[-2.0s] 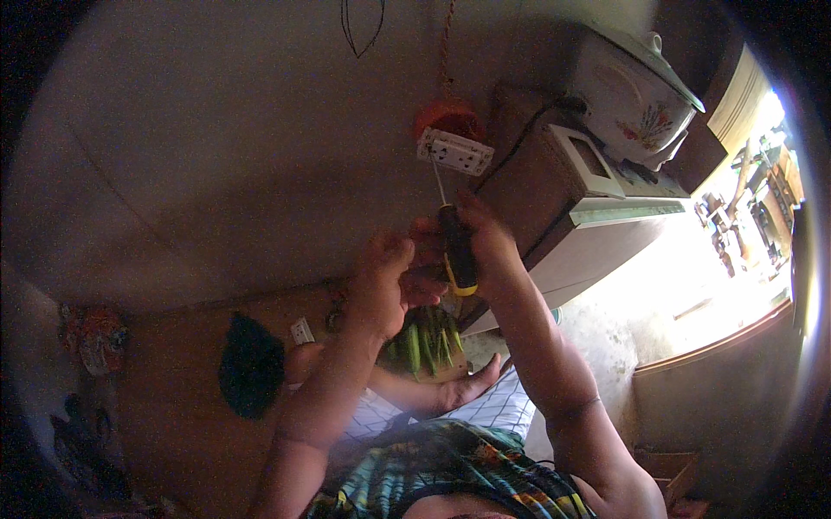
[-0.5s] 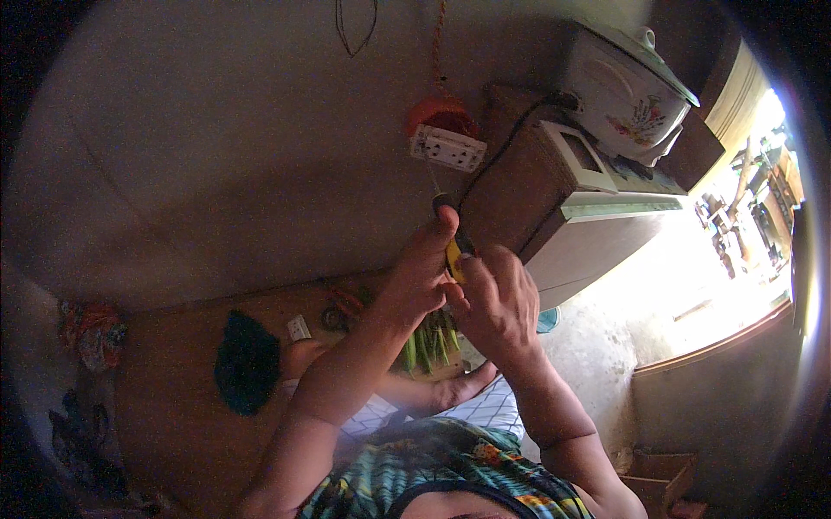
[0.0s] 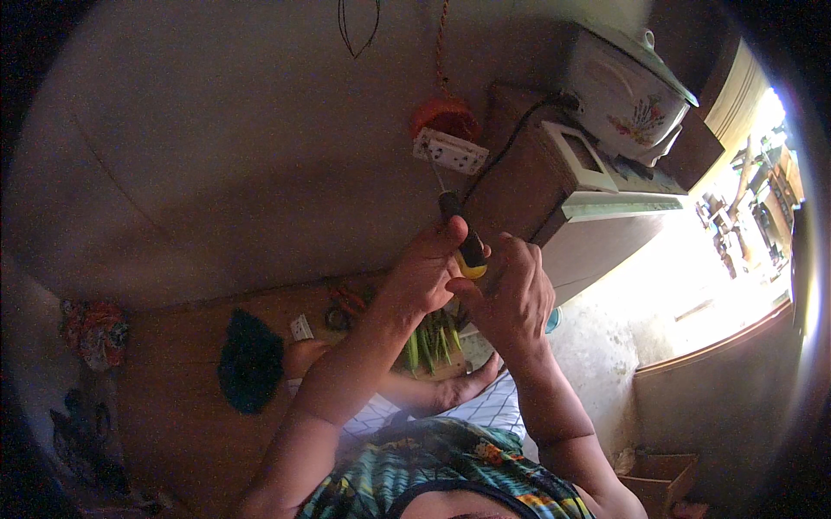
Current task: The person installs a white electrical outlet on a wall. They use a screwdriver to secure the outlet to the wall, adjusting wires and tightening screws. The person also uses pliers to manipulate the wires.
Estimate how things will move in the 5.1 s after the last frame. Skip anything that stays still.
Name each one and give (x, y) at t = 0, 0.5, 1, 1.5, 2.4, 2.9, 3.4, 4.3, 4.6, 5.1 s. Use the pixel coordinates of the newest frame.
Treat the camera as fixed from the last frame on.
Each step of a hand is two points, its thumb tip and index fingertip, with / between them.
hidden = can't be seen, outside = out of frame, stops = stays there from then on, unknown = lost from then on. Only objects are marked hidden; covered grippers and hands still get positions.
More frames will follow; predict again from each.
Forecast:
left hand: (442, 219)/(475, 228) (435, 214)/(476, 229) (436, 212)/(478, 227) (443, 214)/(484, 230) (432, 203)/(482, 219) (440, 212)/(477, 219) (449, 216)/(478, 219) (452, 206)/(481, 213) (448, 215)/(479, 220) (456, 216)/(480, 214)

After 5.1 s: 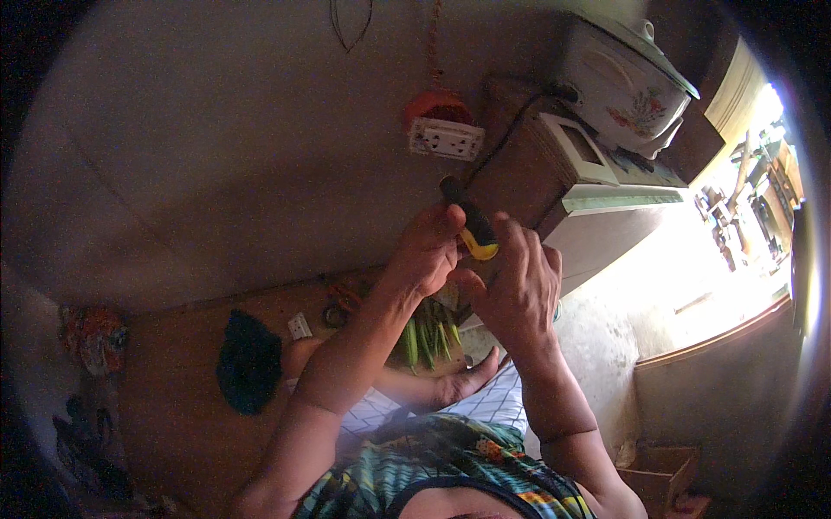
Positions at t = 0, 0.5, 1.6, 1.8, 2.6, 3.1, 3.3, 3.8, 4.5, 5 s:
black and yellow screwdriver: (460, 204) (459, 208) (461, 204) (460, 203) (462, 204) (466, 199) (467, 201) (477, 193) (480, 208) (481, 199)
left hand: (450, 212)/(474, 209) (457, 209)/(478, 211) (442, 208)/(462, 210) (417, 184)/(449, 195) (396, 154)/(417, 117) (410, 152)/(420, 112) (413, 152)/(418, 112) (416, 148)/(419, 111) (427, 148)/(431, 117) (424, 136)/(419, 114)
right hand: (464, 252)/(499, 241) (468, 260)/(495, 232) (465, 246)/(497, 223) (460, 249)/(486, 232) (452, 235)/(485, 222) (473, 236)/(471, 202) (480, 237)/(480, 216) (485, 236)/(487, 195) (465, 257)/(475, 223) (462, 247)/(473, 213)

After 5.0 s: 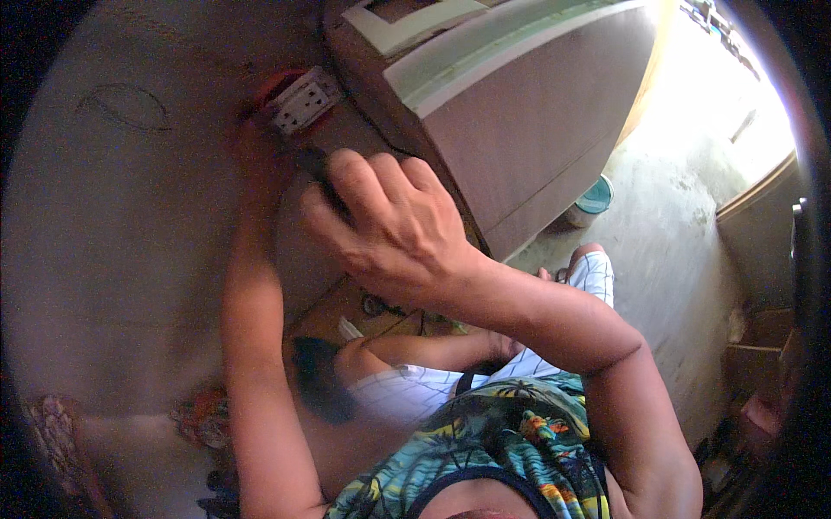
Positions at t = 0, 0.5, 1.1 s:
black and yellow screwdriver: (318, 166) (297, 174) (311, 170)
left hand: (300, 114)/(283, 98) (315, 117)/(286, 86) (320, 122)/(288, 90)
right hand: (337, 232)/(312, 192) (334, 226)/(291, 199) (338, 226)/(315, 188)

